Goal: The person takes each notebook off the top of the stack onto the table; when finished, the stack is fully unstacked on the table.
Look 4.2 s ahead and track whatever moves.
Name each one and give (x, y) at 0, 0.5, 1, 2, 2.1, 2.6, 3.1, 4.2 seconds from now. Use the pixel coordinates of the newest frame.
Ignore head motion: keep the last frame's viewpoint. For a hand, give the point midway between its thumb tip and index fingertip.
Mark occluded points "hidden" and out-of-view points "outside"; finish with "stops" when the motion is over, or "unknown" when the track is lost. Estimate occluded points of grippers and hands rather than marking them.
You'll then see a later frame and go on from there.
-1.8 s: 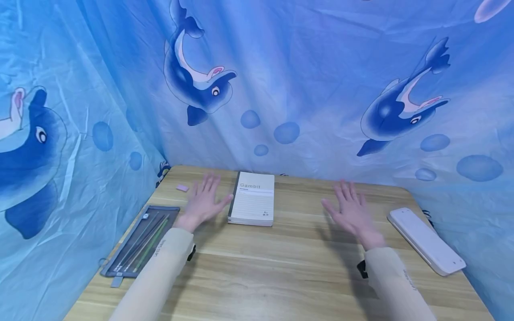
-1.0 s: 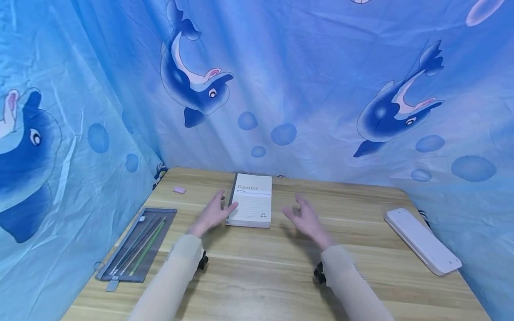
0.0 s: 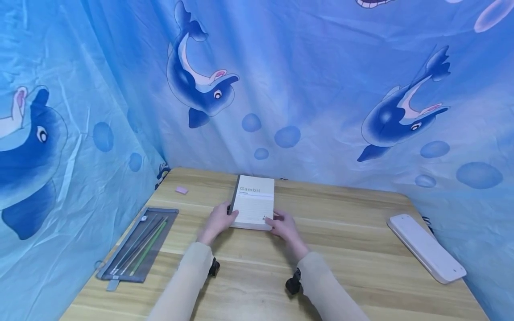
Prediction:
cream Gambit notebook: (253, 201) (253, 201) (253, 201) (264, 202) (264, 202) (263, 202) (262, 202) (249, 201)
stack of cream notebooks: (251, 226) (251, 227) (251, 227) (262, 229) stops
left hand: (230, 210) (230, 209) (230, 210) (240, 210) (241, 211) (241, 213) (240, 214) (222, 211)
right hand: (265, 217) (265, 218) (266, 218) (277, 219) stops

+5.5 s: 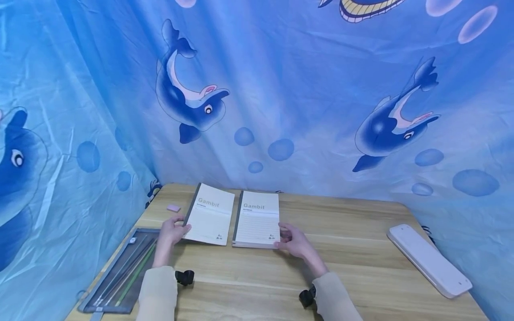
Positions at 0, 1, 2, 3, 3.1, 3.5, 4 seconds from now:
left hand: (180, 225) (181, 229) (180, 230) (225, 224) (228, 226) (232, 232) (231, 232)

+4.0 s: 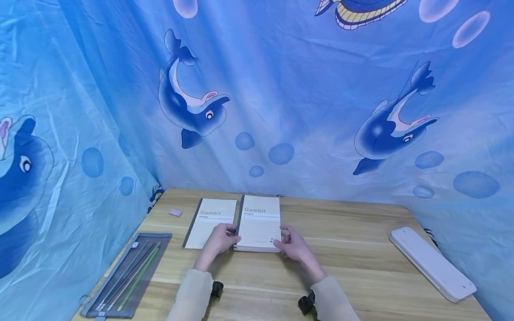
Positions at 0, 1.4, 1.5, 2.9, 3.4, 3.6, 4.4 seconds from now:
cream Gambit notebook: (259, 222) (266, 222) (269, 221) (304, 223) (304, 228) stops
right hand: (273, 237) (282, 243) (285, 243) (322, 245) (322, 251) stops

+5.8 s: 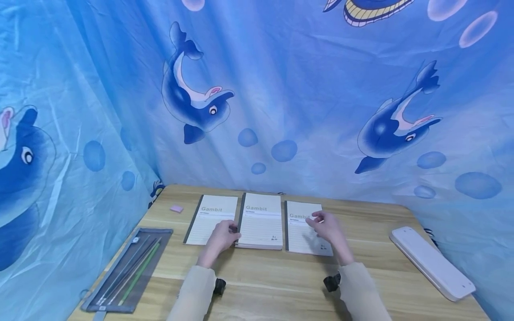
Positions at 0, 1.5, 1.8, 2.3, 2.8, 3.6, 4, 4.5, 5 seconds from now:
cream Gambit notebook: (260, 219) (263, 218) (268, 218) (280, 219) (301, 217) (344, 221) (352, 227) (356, 232) (356, 232)
right hand: (307, 221) (277, 231) (282, 228) (294, 228) (317, 225) (363, 230) (374, 236) (379, 240) (377, 244)

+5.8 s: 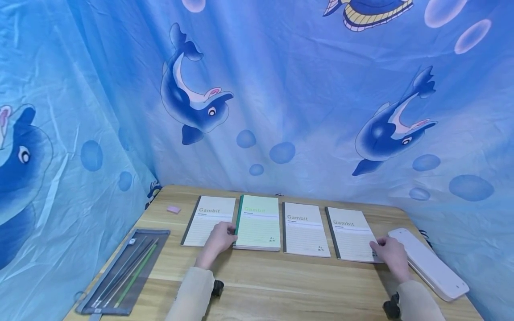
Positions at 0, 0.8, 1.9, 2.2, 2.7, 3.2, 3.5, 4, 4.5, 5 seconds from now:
green Gambit notebook: (258, 222) (258, 222) (258, 222) (258, 222) (257, 222) (260, 223) (263, 223) (270, 224) (287, 225) (316, 230)
right hand: (375, 247) (357, 234) (284, 221) (273, 226) (270, 230) (273, 229) (276, 229) (286, 227) (305, 227) (334, 233)

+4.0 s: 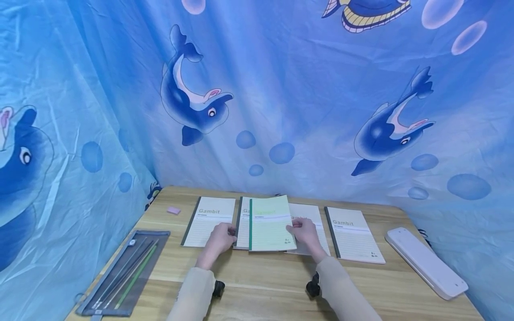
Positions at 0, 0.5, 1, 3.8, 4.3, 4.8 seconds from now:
green Gambit notebook: (271, 224) (288, 224) (316, 229) hidden hidden (375, 296)
right hand: (286, 227) (305, 227) (334, 233) unknown

